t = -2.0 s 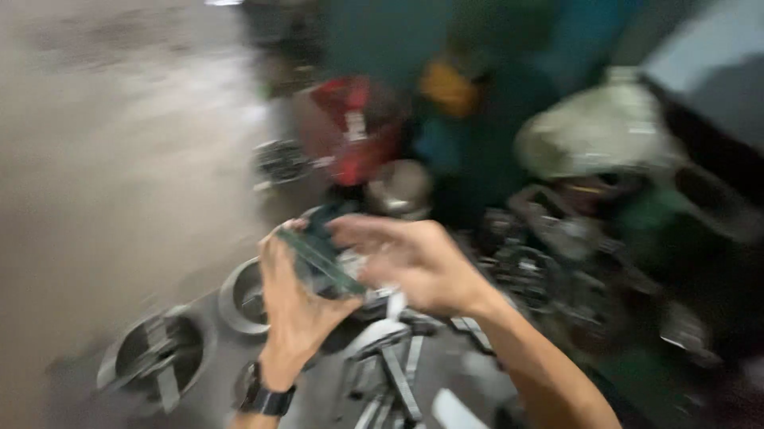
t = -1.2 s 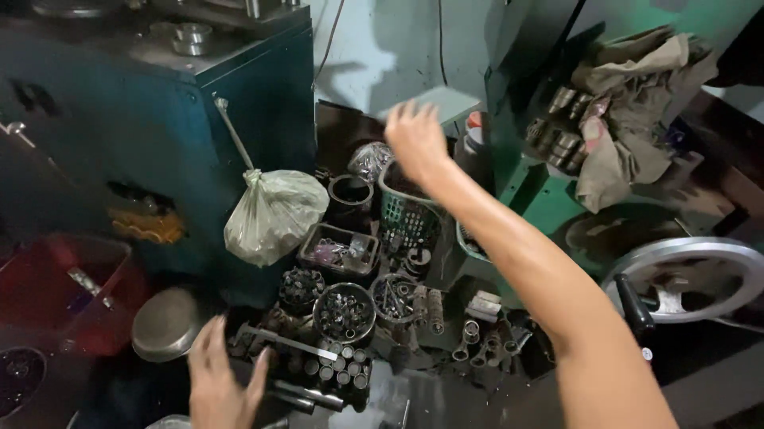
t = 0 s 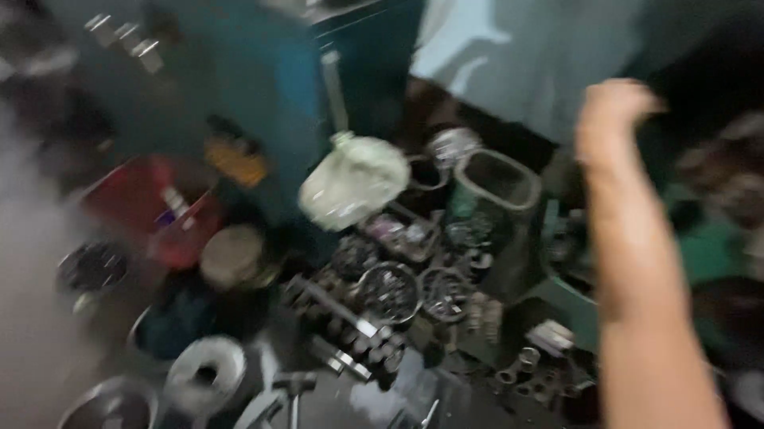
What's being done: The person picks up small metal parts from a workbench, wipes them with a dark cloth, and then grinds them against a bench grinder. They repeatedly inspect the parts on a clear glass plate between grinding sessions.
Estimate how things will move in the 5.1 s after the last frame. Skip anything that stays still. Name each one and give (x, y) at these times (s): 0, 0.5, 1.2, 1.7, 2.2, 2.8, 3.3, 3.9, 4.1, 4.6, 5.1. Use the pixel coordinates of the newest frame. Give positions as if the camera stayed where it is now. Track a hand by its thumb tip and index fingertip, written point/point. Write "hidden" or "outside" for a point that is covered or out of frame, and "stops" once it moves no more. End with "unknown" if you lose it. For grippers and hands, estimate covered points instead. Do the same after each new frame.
small metal connecting rod: (223, 371) (223, 371) outside outside outside outside outside outside outside (1, 112) (117, 97)

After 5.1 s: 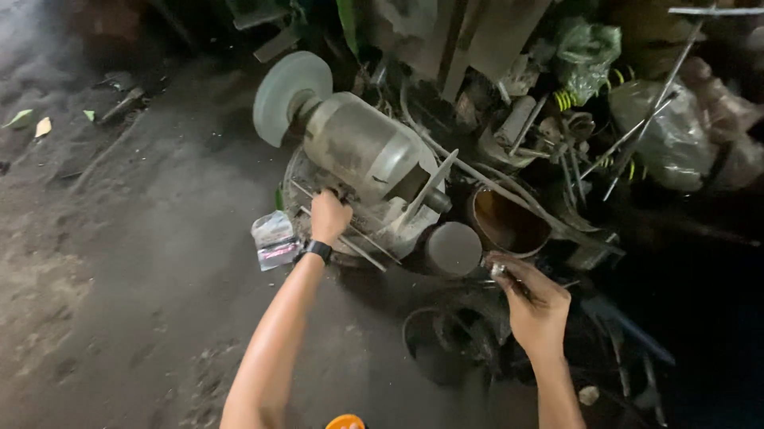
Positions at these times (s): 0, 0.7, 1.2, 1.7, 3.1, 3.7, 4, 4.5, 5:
small metal connecting rod: (511, 280) (454, 278) (452, 279) (443, 271) (455, 274) (475, 316) (462, 290) (442, 272) (440, 268)
left hand: (340, 202)/(328, 198) (458, 286)/(449, 272) (453, 277)/(448, 274) (447, 272)/(441, 269) (440, 268)/(443, 263) (476, 317)/(470, 306) (461, 295)/(457, 288) (436, 275)/(435, 267) (435, 274)/(436, 265)
right hand: (496, 275)/(496, 261) (465, 280)/(464, 265) (467, 281)/(460, 275) (459, 281)/(451, 276) (468, 282)/(470, 276) (475, 318)/(475, 297) (470, 297)/(473, 284) (450, 278)/(451, 264) (453, 280)/(453, 264)

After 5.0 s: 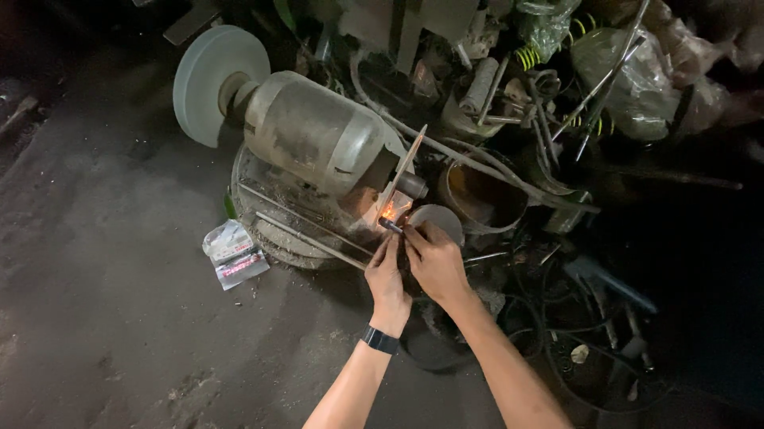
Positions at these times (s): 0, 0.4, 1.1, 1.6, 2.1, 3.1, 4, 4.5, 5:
small metal connecting rod: (396, 231) (394, 229) (420, 275) (402, 229) (399, 225) (391, 219) (433, 307) (403, 219) (402, 220)
left hand: (392, 239)/(394, 230) (394, 241)/(401, 232) (420, 285)/(414, 276) (396, 235)/(396, 227) (393, 233)/(396, 225) (391, 234)/(403, 224) (432, 313)/(420, 305) (398, 224)/(398, 217) (394, 225)/(393, 217)
right hand: (409, 242)/(407, 225) (413, 243)/(414, 242) (425, 274)/(415, 261) (412, 232)/(407, 217) (409, 232)/(406, 216) (403, 235)/(407, 233) (433, 305)/(424, 287) (411, 220)/(409, 208) (408, 223)/(408, 209)

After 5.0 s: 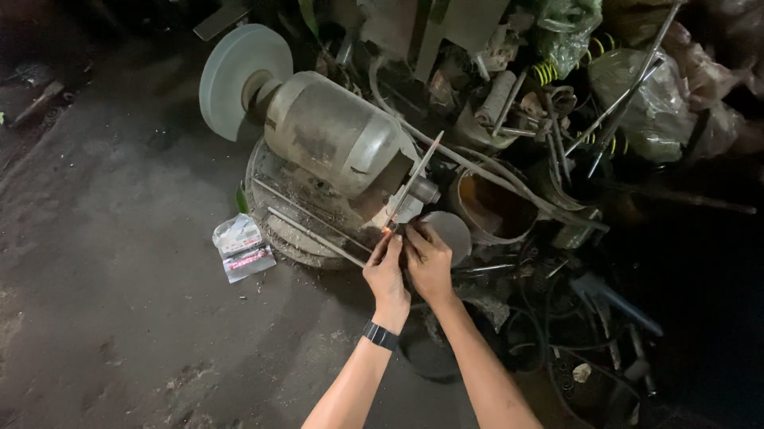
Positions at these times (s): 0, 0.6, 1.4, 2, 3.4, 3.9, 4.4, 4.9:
small metal connecting rod: (402, 235) (401, 233) (412, 254) (434, 319) (411, 254) (405, 233) stops
left hand: (394, 239)/(394, 232) (394, 240)/(396, 233) (401, 262)/(404, 256) (425, 326)/(412, 320) (401, 269)/(400, 258) (401, 247)/(396, 235) (401, 247)/(395, 239) (410, 250)/(409, 244)
right hand: (408, 238)/(409, 225) (410, 241)/(408, 224) (419, 264)/(414, 252) (428, 314)/(415, 300) (411, 264)/(418, 254) (403, 232)/(407, 226) stops

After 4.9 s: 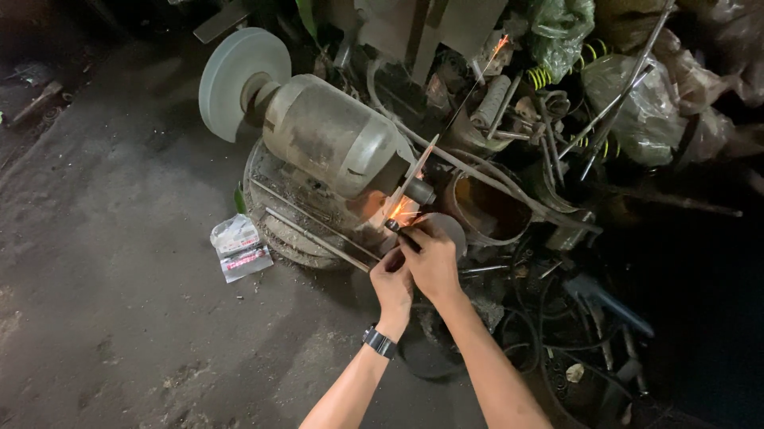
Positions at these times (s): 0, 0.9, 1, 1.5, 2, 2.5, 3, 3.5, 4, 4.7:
small metal connecting rod: (403, 236) (419, 289) (421, 297) (413, 245) (406, 234) (407, 234) (408, 250) (418, 303) (419, 322) (418, 321)
left hand: (410, 253)/(410, 247) (416, 292)/(409, 270) (418, 296)/(411, 273) (416, 263)/(410, 251) (405, 246)/(402, 237) (415, 248)/(417, 242) (409, 257)/(412, 254) (403, 300)/(398, 289) (405, 320)/(399, 308) (418, 321)/(415, 310)
right hand: (404, 238)/(406, 225) (422, 294)/(422, 279) (421, 301)/(425, 286) (414, 251)/(417, 241) (404, 233)/(405, 222) (409, 235)/(409, 223) (414, 255)/(412, 245) (418, 304)/(415, 291) (417, 325)/(416, 307) (421, 322)/(428, 306)

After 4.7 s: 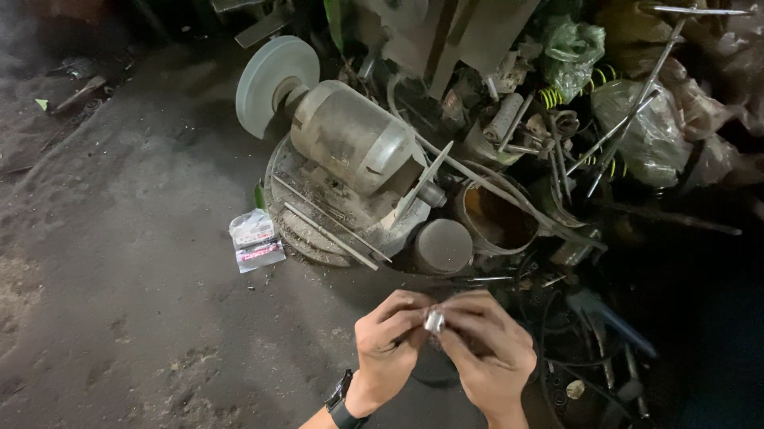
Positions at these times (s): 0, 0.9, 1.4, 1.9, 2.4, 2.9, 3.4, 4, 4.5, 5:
small metal connecting rod: (433, 322) (423, 244) (421, 245) (419, 247) (416, 241) (443, 298) (455, 312) (452, 325) (408, 256) (407, 249)
left hand: (432, 323)/(430, 311) (418, 256)/(419, 247) (417, 255)/(417, 245) (427, 264)/(429, 260) (437, 260)/(442, 255) (435, 299)/(439, 284) (455, 333)/(456, 319) (456, 336)/(453, 329) (400, 265)/(404, 268) (398, 261)/(400, 266)
right hand: (437, 323)/(444, 307) (423, 243)/(426, 236) (419, 243)/(422, 236) (419, 247)/(423, 236) (418, 244)/(421, 235) (447, 298)/(447, 286) (455, 315)/(460, 304) (455, 308)/(456, 299) (416, 254)/(416, 251) (414, 249)/(413, 246)

